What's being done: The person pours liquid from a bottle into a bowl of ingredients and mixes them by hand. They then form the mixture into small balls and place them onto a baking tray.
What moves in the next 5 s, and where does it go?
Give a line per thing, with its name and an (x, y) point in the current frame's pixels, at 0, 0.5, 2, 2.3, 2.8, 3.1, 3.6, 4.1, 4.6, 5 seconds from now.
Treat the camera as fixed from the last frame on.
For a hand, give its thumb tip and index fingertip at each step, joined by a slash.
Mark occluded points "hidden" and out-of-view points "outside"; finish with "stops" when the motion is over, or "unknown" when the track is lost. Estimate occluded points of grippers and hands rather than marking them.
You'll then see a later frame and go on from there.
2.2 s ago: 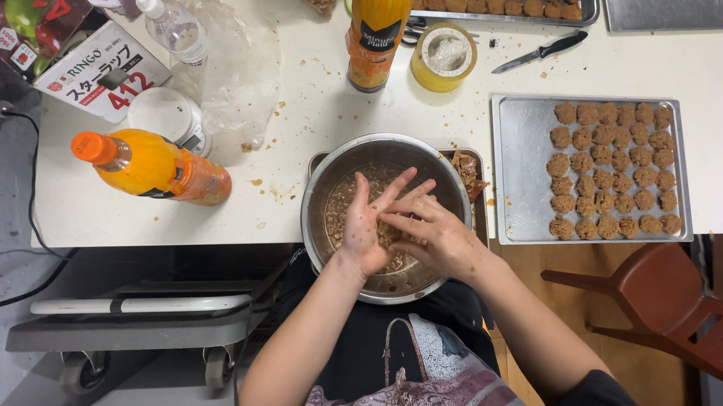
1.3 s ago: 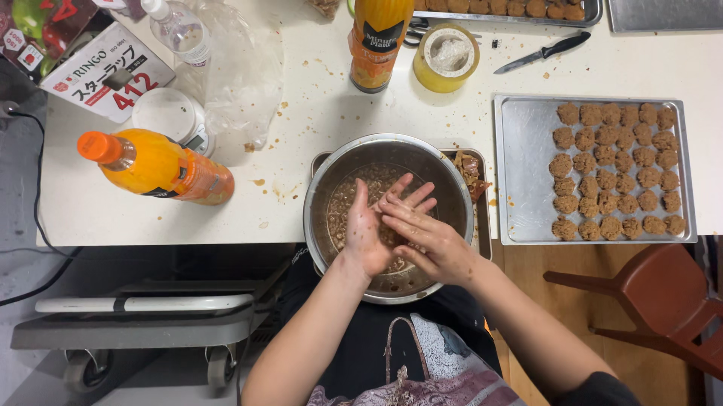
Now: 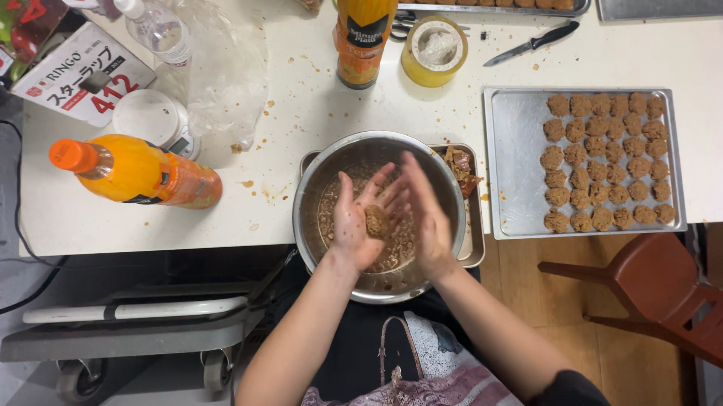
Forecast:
brown oat mixture ball: (376, 221) (399, 220) (504, 214) (513, 212) (527, 216) (533, 221) (549, 232) stops
left hand: (340, 175)/(394, 165) (360, 180)/(383, 162) (340, 185)/(371, 189) (341, 187)/(371, 190) (340, 188)/(368, 191) (351, 187)/(371, 187) (360, 192)/(370, 180) (337, 192)/(352, 180) (341, 190)/(360, 184) (373, 199)/(384, 200)
right hand: (437, 237)/(407, 163) (436, 207)/(395, 206) (495, 229)/(502, 209) (506, 223)/(512, 203) (517, 221)/(517, 209) (509, 206)/(511, 195) (370, 206)/(380, 189) (355, 247)/(353, 246) (422, 170)/(394, 181) (397, 179)/(394, 196)

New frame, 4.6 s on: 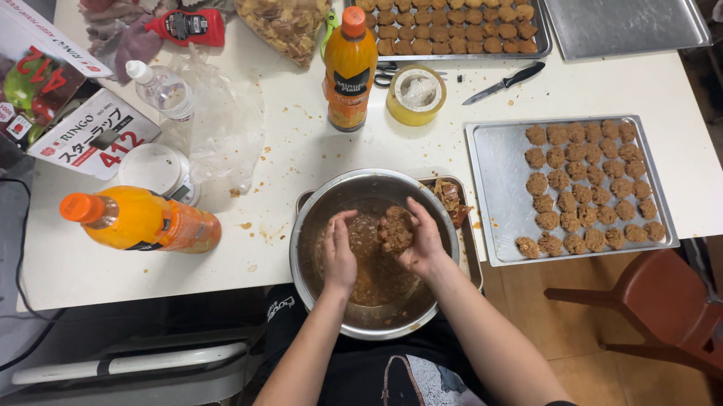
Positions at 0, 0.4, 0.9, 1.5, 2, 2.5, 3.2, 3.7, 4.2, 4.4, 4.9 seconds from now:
wet lump of brown oat mixture: (395, 229) (388, 237) (380, 236) (372, 239) (364, 243) (368, 243) (375, 234) (388, 227) (399, 234) (397, 234) (392, 233)
left hand: (338, 220)/(357, 214) (369, 228)/(380, 228) (369, 230)/(370, 228) (351, 224)/(375, 221) (341, 210)/(356, 230) (338, 210)/(355, 242) (354, 216)/(379, 224) (374, 219)/(385, 210) (373, 229)/(357, 209) (375, 223)/(367, 207) (375, 218)/(384, 213)
right hand: (413, 198)/(388, 210) (391, 208)/(389, 224) (382, 205)/(384, 234) (367, 239)/(366, 233) (394, 223)/(379, 212) (386, 211)/(374, 220) (386, 212)/(373, 216) (385, 214)/(383, 203) (405, 194)/(406, 221) stops

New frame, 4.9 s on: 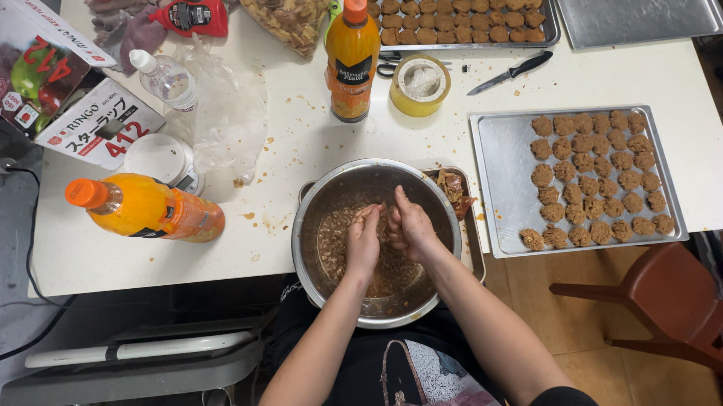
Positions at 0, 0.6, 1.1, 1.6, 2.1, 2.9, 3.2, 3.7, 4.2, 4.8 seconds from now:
wet lump of brown oat mixture: (391, 227) (386, 224) (391, 225) (389, 225) (369, 225) (373, 226) (377, 230) (384, 238) (387, 236) (387, 225)
left hand: (374, 211)/(383, 206) (368, 208)/(387, 213) (361, 207)/(384, 207) (363, 207)/(383, 207) (351, 204)/(371, 204) (355, 204)/(379, 198) (369, 204)/(377, 187) (345, 211)/(344, 187) (360, 212)/(369, 191) (368, 208)/(383, 195)
right hand: (402, 187)/(404, 218) (392, 197)/(385, 200) (401, 188)/(405, 217) (400, 190)/(400, 217) (401, 202)/(366, 203) (386, 209)/(395, 184) (387, 194)/(381, 179) (400, 208)/(383, 216) (408, 194)/(397, 223) (404, 191)/(397, 217)

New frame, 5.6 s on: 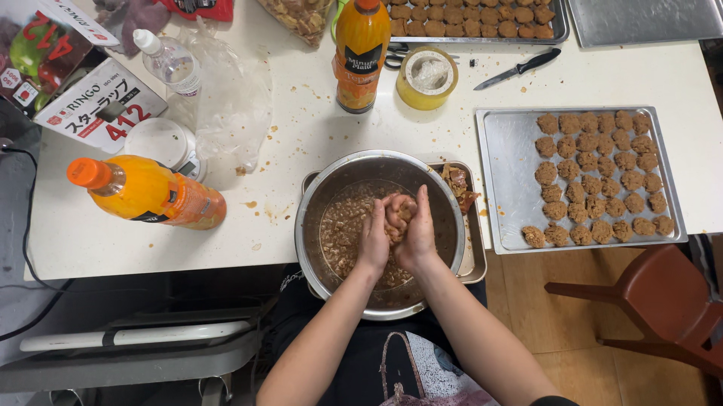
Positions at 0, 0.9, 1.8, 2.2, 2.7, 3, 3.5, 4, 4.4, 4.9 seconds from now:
wet lump of brown oat mixture: (396, 223) (398, 210) (378, 213) (381, 218) hidden hidden hidden hidden hidden hidden
left hand: (374, 201)/(399, 196) (402, 215)/(398, 210) (382, 204)/(386, 205) (396, 212)/(392, 212) (399, 230)/(392, 219) (396, 248)/(388, 229) (396, 224)/(394, 225) (383, 206)/(380, 212) (360, 198)/(369, 203) (356, 197)/(363, 198)
right hand: (425, 186)/(404, 215) (432, 192)/(402, 192) (399, 211)/(401, 198) (400, 211)/(396, 204) (477, 185)/(477, 184) (482, 188)/(480, 179) (414, 212)/(411, 203) (374, 234)/(377, 218) (364, 285)/(362, 263) (387, 222)/(385, 205)

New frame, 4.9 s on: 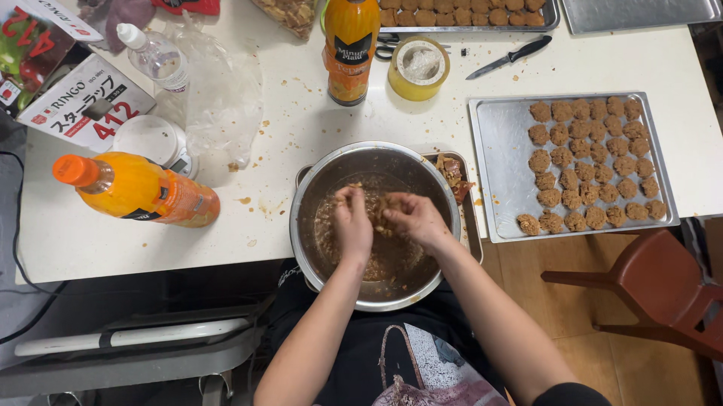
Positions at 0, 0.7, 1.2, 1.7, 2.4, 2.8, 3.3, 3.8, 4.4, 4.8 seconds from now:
left hand: (354, 191)/(362, 192) (388, 201)/(386, 201) (391, 202)/(390, 194) (395, 205)/(380, 182) (367, 200)/(342, 190) (368, 198)/(373, 197) (377, 196)/(379, 195) (380, 197)/(387, 202) (381, 197)/(383, 195) (387, 203)/(384, 197)
right hand: (386, 216)/(383, 199) (404, 186)/(390, 205) (398, 196)/(386, 207) (435, 182)/(399, 182) (383, 217)/(393, 197) (369, 223)/(372, 220) (392, 208)/(385, 192) (390, 206)/(383, 191) (396, 192)/(394, 196) (417, 188)/(415, 186)

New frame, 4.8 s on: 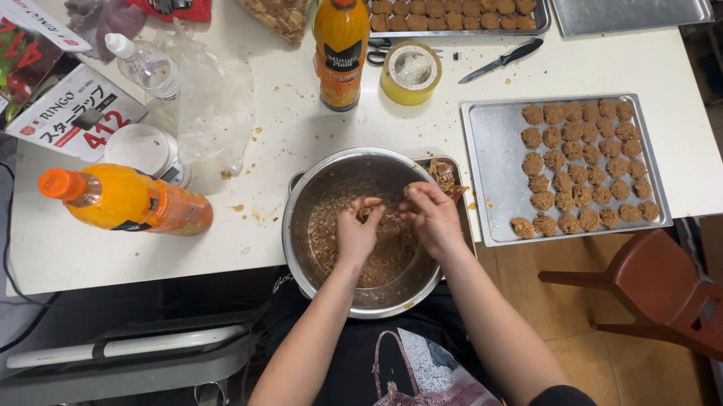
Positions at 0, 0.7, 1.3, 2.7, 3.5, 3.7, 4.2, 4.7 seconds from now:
left hand: (383, 207)/(380, 201) (356, 201)/(364, 205) (359, 201)/(355, 193) (353, 195)/(368, 190) (348, 195)/(366, 191) (344, 195)/(368, 193) (363, 200)/(371, 198) (381, 225)/(356, 211)
right hand: (413, 192)/(411, 190) (377, 218)/(380, 197) (364, 281)/(367, 264) (376, 243)/(379, 214) (376, 215)/(379, 224) (389, 201)/(386, 211) (379, 212)/(382, 211) (377, 236)/(378, 210)

